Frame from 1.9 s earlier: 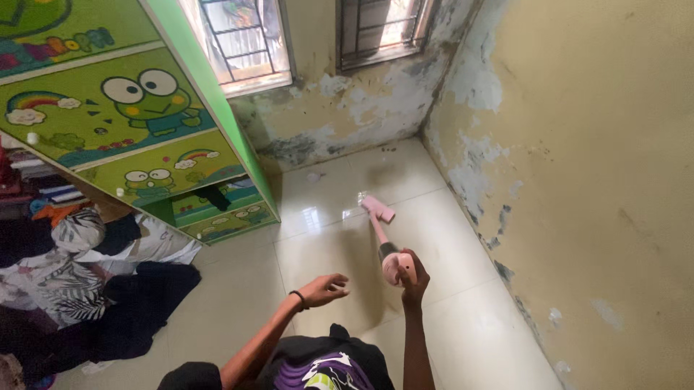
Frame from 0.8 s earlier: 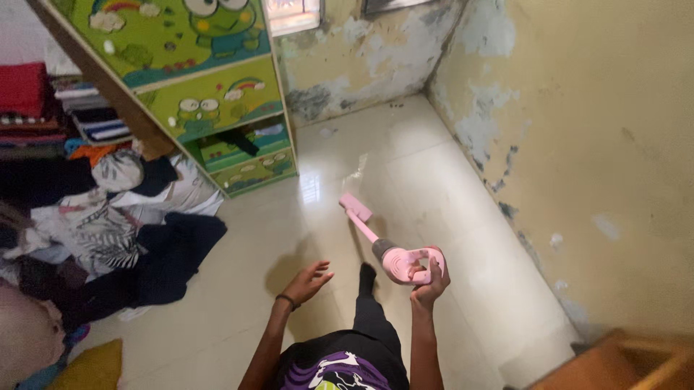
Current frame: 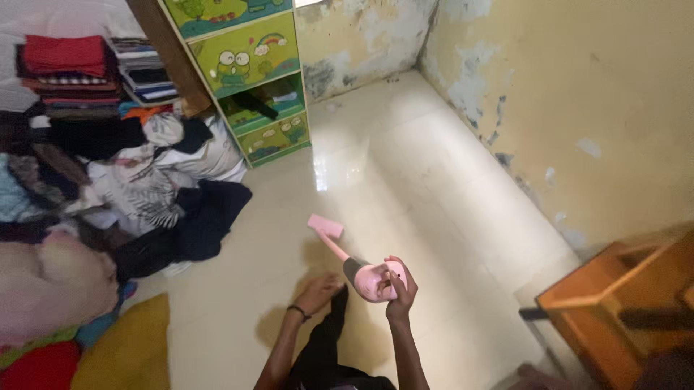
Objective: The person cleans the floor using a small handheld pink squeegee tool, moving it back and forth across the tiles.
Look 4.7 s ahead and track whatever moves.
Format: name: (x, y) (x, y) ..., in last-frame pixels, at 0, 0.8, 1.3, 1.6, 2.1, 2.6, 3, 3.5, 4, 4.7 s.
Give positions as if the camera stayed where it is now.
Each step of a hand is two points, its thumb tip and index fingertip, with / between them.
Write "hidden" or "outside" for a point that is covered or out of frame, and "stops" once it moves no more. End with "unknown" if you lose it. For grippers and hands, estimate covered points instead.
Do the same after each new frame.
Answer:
pink stick vacuum floor cleaner: (355, 269) outside outside outside outside outside (279, 340) (322, 234) (388, 146) (420, 85)
left hand: (339, 282)/(338, 274) outside outside outside outside outside (270, 361)/(277, 345) (291, 251)/(296, 240) (327, 177)/(328, 177) (360, 126)/(356, 128)
right hand: (395, 274)/(391, 260) outside outside outside outside outside (281, 381)/(289, 351) (316, 253)/(325, 237) (396, 167)/(399, 159) (432, 92)/(433, 91)

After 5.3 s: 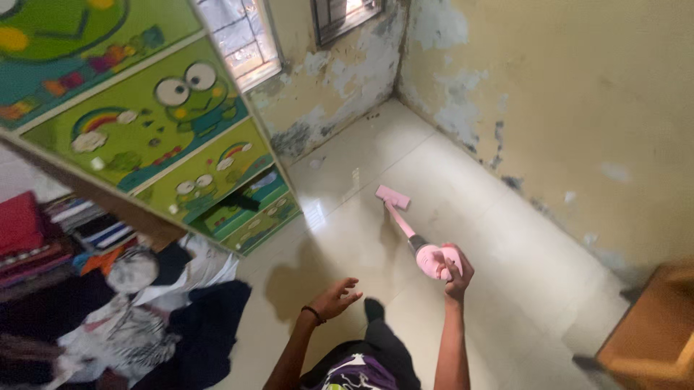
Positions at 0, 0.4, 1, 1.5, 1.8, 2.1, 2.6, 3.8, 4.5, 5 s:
pink stick vacuum floor cleaner: (418, 245) (375, 355) outside outside outside outside (405, 335) (395, 183) (353, 374) outside
left hand: (359, 294)/(355, 281) outside/(290, 384) outside outside outside outside (341, 367)/(342, 354) (326, 253)/(314, 241) outside/(322, 388) outside
right hand: (448, 259)/(446, 246) outside/(396, 363) outside outside outside outside (444, 368)/(440, 344) (409, 180)/(409, 174) outside/(366, 374) outside

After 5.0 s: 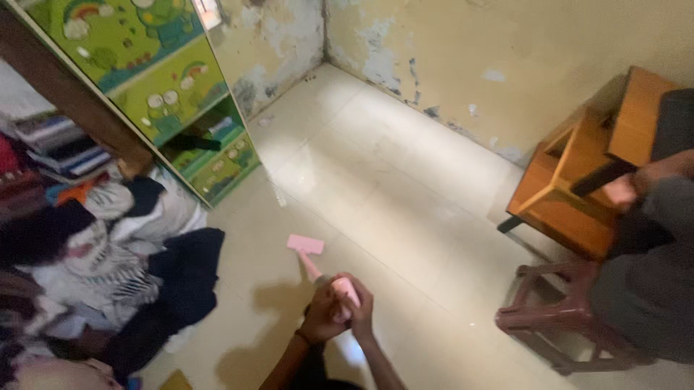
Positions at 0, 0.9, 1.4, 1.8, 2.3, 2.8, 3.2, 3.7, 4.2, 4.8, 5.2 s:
pink stick vacuum floor cleaner: (325, 282) (315, 265) (315, 198) (334, 141) (338, 81) (321, 51) (303, 31) (316, 44) (326, 61) (332, 118) (316, 163)
left hand: (348, 300)/(349, 284) (338, 286)/(327, 263) (314, 208)/(318, 193) (351, 158)/(344, 147) (349, 92)/(346, 88) (328, 63)/(326, 55) (301, 37)/(293, 22) (316, 53)/(310, 48) (331, 71)/(321, 61) (338, 132)/(325, 122) (326, 184)/(313, 169)
right hand: (342, 293)/(341, 278) (314, 288)/(318, 255) (311, 214)/(320, 193) (376, 169)/(378, 166) (420, 112)/(423, 116) (392, 83)/(398, 88) (362, 54)/(367, 57) (353, 51)/(358, 54) (391, 94)/(397, 96) (389, 131)/(392, 130) (362, 177)/(362, 170)

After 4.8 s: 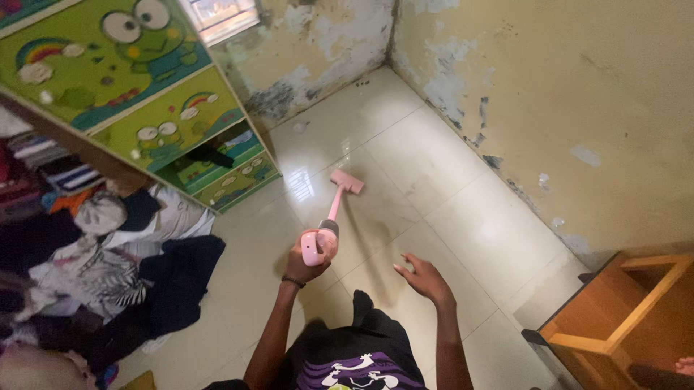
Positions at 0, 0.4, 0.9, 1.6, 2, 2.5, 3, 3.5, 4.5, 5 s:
pink stick vacuum floor cleaner: (327, 229) (280, 308) outside outside outside outside outside outside (385, 232) (396, 183)
left hand: (329, 251)/(317, 232) (284, 340)/(273, 316) outside outside outside outside outside outside (336, 235)/(339, 225) (375, 188)/(381, 180)
right hand: (396, 267)/(405, 255) (332, 344)/(341, 320) outside outside outside outside outside outside (388, 254)/(401, 246) (391, 205)/(397, 194)

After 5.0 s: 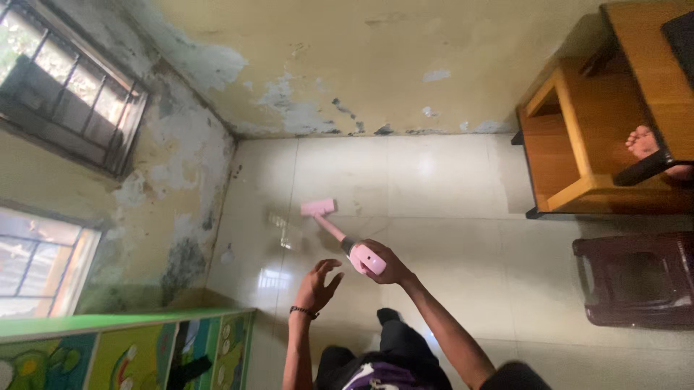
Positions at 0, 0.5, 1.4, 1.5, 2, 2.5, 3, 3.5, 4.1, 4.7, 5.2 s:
pink stick vacuum floor cleaner: (350, 246) (321, 262) outside outside outside outside outside outside outside outside hidden
left hand: (342, 275)/(339, 263) (291, 325)/(289, 307) outside outside outside outside outside outside outside outside outside
right hand: (365, 268)/(360, 255) (327, 304)/(316, 284) outside outside outside outside outside outside unknown

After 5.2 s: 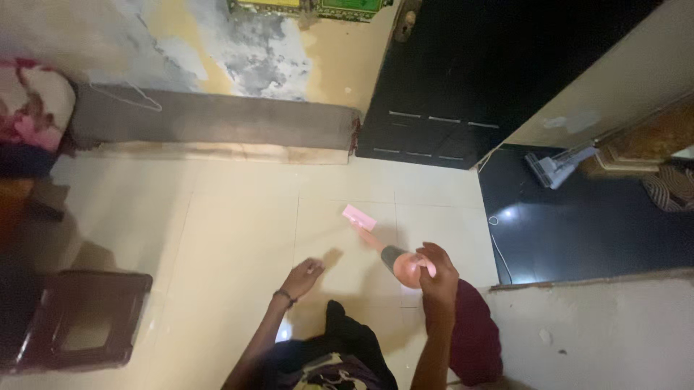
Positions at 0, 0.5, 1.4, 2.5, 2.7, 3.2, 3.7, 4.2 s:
pink stick vacuum floor cleaner: (391, 256) (392, 227) outside outside outside outside outside (328, 326)
left hand: (322, 266)/(321, 263) (347, 254)/(344, 253) outside outside outside outside outside (318, 350)/(318, 330)
right hand: (425, 267)/(422, 250) (430, 235)/(426, 218) outside outside outside outside outside (348, 341)/(335, 328)

